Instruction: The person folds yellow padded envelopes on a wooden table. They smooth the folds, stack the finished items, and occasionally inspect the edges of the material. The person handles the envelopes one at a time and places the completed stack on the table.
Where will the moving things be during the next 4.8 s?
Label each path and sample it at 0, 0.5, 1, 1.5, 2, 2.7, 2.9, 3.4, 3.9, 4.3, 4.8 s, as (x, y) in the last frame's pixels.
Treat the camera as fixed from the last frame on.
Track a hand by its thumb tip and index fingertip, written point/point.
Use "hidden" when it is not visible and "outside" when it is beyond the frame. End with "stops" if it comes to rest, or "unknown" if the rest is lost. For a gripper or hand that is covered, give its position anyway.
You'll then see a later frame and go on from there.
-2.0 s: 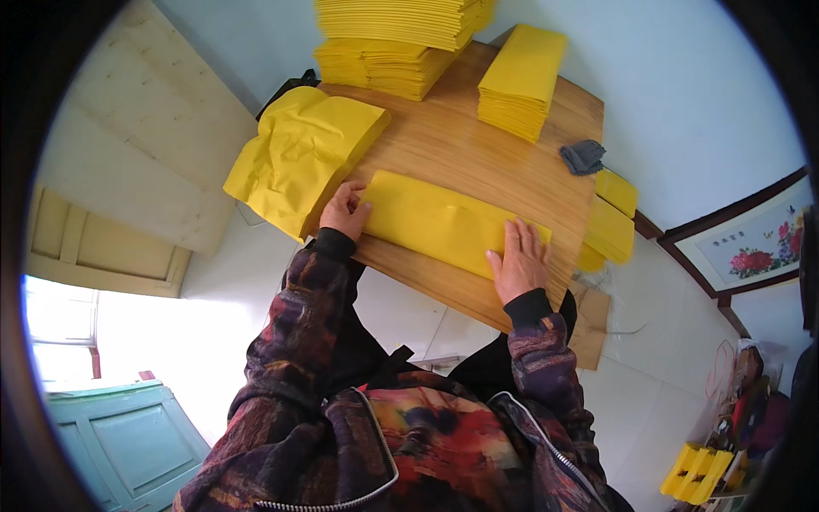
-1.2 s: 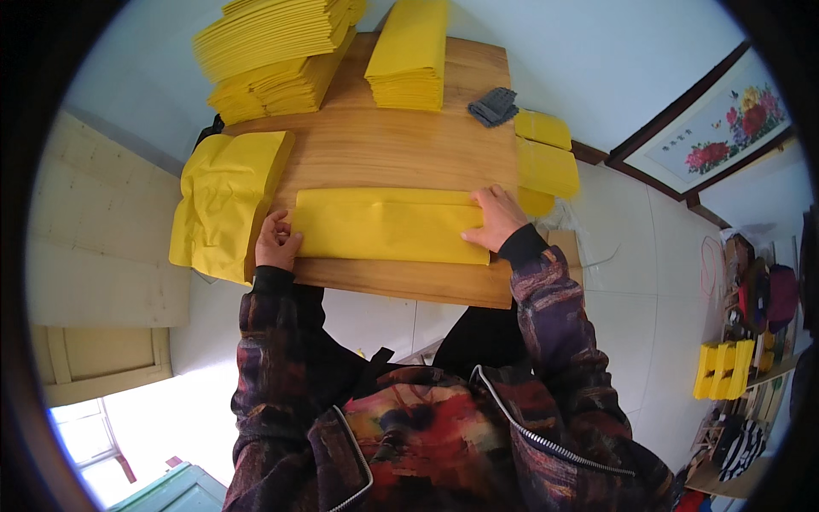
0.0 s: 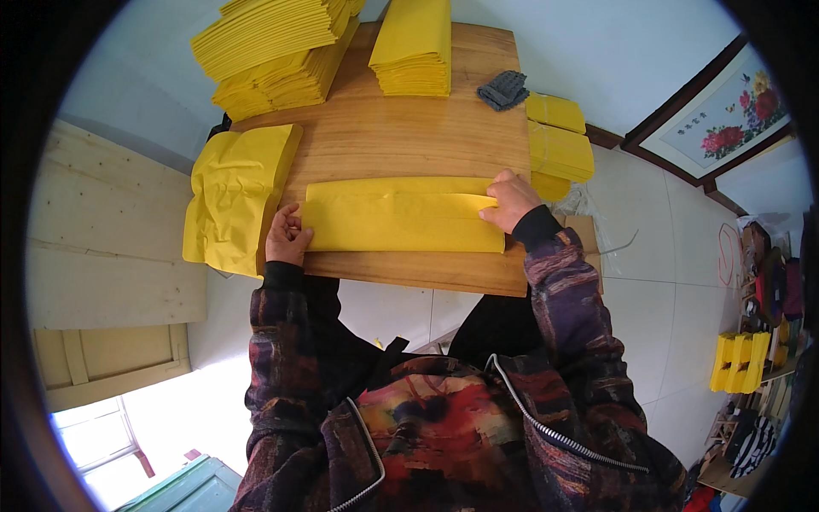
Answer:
left hand: (311, 232)/(298, 205) (311, 234)/(299, 206) (308, 232)/(299, 206) (306, 233)/(296, 208) (429, 230)/(431, 197) (368, 224)/(346, 194) (366, 224)/(343, 193) (454, 215)/(447, 184) (335, 218)/(318, 190) (396, 220)/(389, 186) (332, 230)/(308, 206)
right hand: (484, 214)/(491, 200) (483, 212)/(491, 196) (400, 247)/(404, 210) (413, 245)/(437, 199) (441, 238)/(458, 196) (420, 231)/(428, 190) (388, 229)/(391, 190) (446, 216)/(460, 179) (445, 219)/(461, 180) (406, 228)/(419, 189) (475, 221)/(490, 185)

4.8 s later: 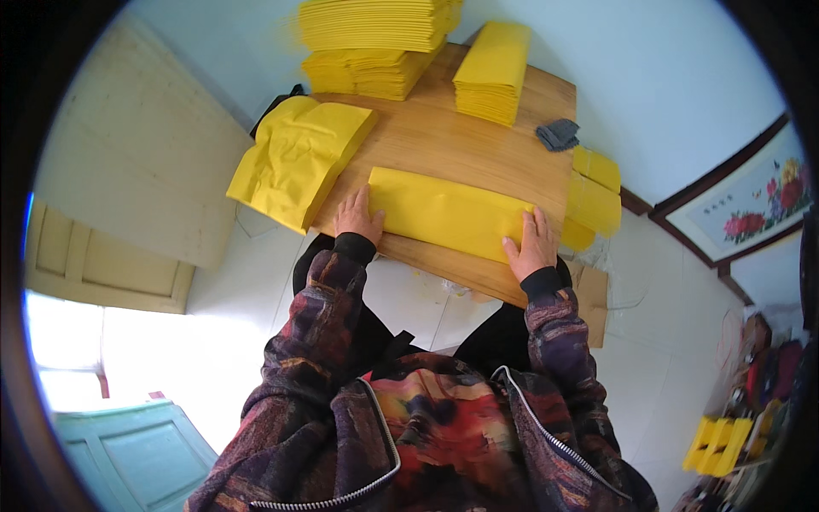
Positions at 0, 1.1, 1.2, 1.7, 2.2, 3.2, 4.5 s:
folded yellow envelope: (448, 215) (409, 242) (420, 242) (447, 271) (440, 281) (437, 302) (486, 165)
left hand: (378, 214)/(363, 186) (404, 276)/(401, 245) (403, 279)/(403, 250) (410, 286)/(416, 272) (408, 288)/(414, 266) (352, 324)/(377, 293) (471, 184)/(473, 172)
right hand: (508, 241)/(528, 213) (454, 270)/(478, 189) (453, 268)/(469, 200) (456, 281)/(451, 252) (454, 315)/(446, 264) (453, 293)/(454, 277) (483, 196)/(481, 177)

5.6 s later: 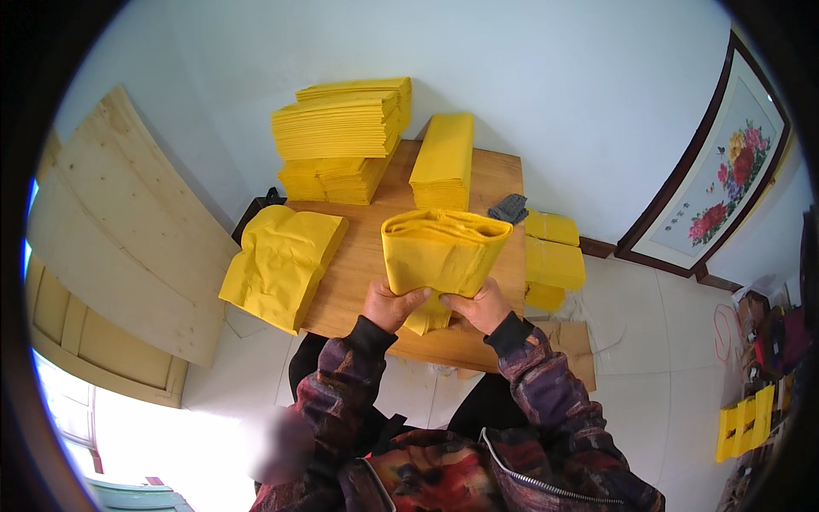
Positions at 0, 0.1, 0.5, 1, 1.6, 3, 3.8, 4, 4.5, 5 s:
folded yellow envelope: (439, 271) (434, 267) (399, 305) (417, 318) (423, 309) (422, 308) (417, 314) stops
left hand: (428, 291)/(428, 278) (425, 285)/(423, 271) (394, 308)/(396, 294) (408, 356)/(407, 344) (404, 327)/(405, 291) (409, 330)/(415, 296) (456, 320)/(445, 297) (420, 317)/(403, 290) (376, 318)/(356, 292) (372, 321)/(352, 295)
right hand: (442, 300)/(438, 282) (442, 294)/(439, 277) (433, 315)/(427, 297) (437, 313)/(428, 294) (437, 357)/(436, 341) (489, 308)/(497, 299) (451, 313)/(456, 282) (446, 312)/(459, 281) (399, 316)/(414, 286) (449, 314)/(471, 281)

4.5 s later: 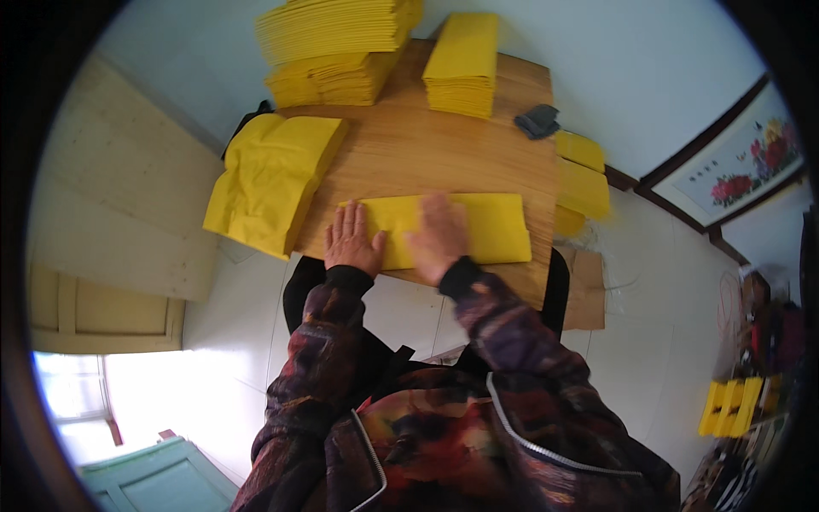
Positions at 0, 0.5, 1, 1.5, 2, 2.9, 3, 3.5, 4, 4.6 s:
left hand: (381, 234)/(357, 205) (376, 238)/(353, 209) (380, 232)/(357, 205) (383, 231)/(360, 204) (403, 230)/(375, 199) (376, 227)/(346, 201) (375, 227)/(345, 200) unknown
right hand: (407, 233)/(425, 198) (465, 232)/(491, 196) (464, 224)/(489, 191) (472, 227)/(495, 194) (475, 228)/(497, 194) (430, 250)/(447, 209) (449, 251)/(468, 210) (511, 249)/(531, 216) (470, 218)/(476, 189) (473, 218)/(477, 189)

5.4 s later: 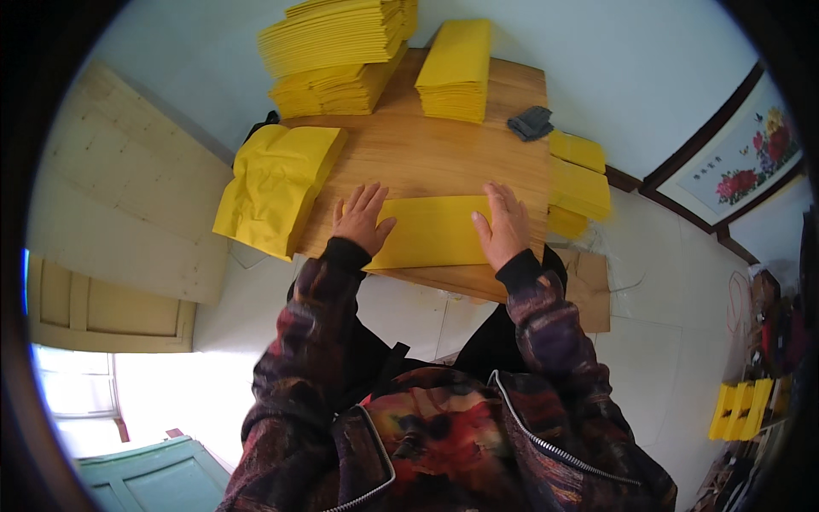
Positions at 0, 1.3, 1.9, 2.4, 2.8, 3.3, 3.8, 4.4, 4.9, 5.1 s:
folded yellow envelope: (431, 232) (438, 276) (436, 128) (442, 158) (438, 153) (440, 229) (440, 238) (437, 223) stops
left hand: (388, 223)/(378, 192) (405, 265)/(394, 253) (395, 187)/(398, 148) (412, 195)/(418, 176) (413, 179)/(417, 165) (424, 211)/(427, 218) (409, 233)/(406, 214) (421, 234)/(415, 208) stops
right hand: (477, 211)/(486, 186) (441, 297)/(439, 286) (467, 197)/(461, 188) (459, 205)/(456, 190) (457, 196)/(453, 185) (455, 229)/(453, 227) (469, 251)/(478, 224) (456, 212)/(463, 187) (445, 225)/(444, 202) (463, 196)/(467, 175)

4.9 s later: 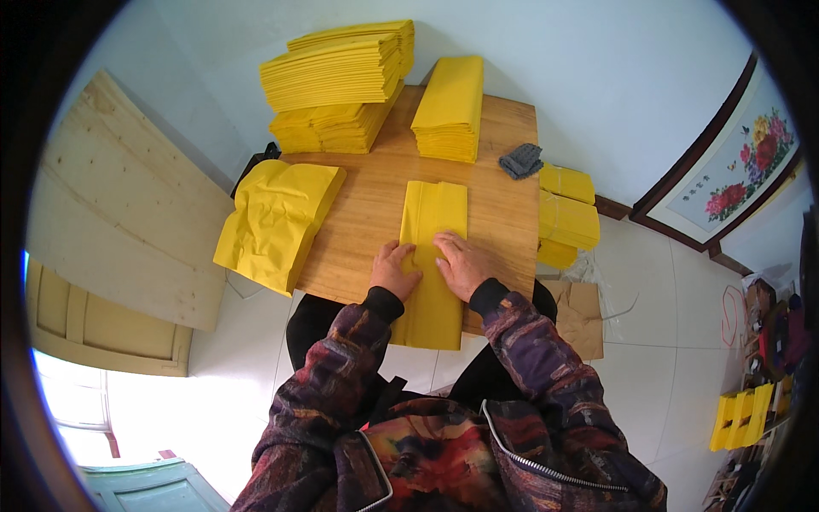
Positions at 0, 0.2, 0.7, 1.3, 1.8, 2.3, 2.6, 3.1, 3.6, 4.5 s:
folded yellow envelope: (430, 261) (432, 262) (431, 262) (433, 259) (432, 253) (440, 143) (450, 93) (448, 98) (448, 102) (451, 107)
left hand: (417, 274)/(411, 247) (417, 275)/(411, 248) (413, 273)/(407, 244) (394, 315)/(388, 312) (407, 300)/(405, 292) (409, 196)/(409, 180) (427, 103)/(427, 101) (424, 104)/(424, 103) (417, 101)/(412, 94) (459, 112)/(459, 98)
right hand: (439, 263)/(438, 241) (456, 235)/(460, 214) (439, 281)/(436, 254) (458, 334)/(462, 309) (444, 304)/(443, 300) (459, 200)/(457, 189) (462, 109)/(459, 103) (457, 113)/(456, 112) (459, 120)/(459, 118) (490, 150)/(485, 145)

